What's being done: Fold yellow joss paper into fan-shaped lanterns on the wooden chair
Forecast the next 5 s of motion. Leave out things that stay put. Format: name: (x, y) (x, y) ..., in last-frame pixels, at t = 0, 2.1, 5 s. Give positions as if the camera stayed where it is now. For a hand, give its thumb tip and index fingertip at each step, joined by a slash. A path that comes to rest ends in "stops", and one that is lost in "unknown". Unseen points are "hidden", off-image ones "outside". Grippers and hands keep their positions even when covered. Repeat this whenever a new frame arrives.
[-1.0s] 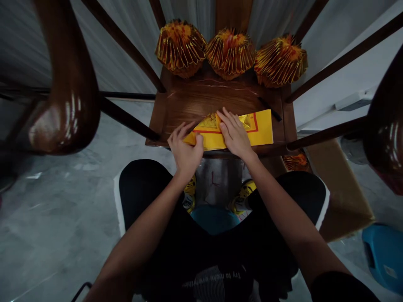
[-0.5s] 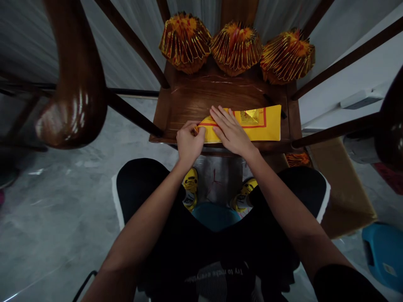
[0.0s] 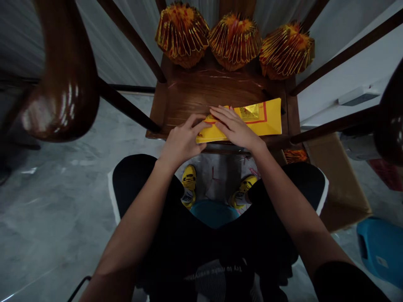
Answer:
pleated bundle of folded yellow joss paper: (215, 128) (231, 120) (210, 125)
left hand: (202, 143)/(212, 126) (228, 121)/(221, 108) (205, 128)/(201, 121)

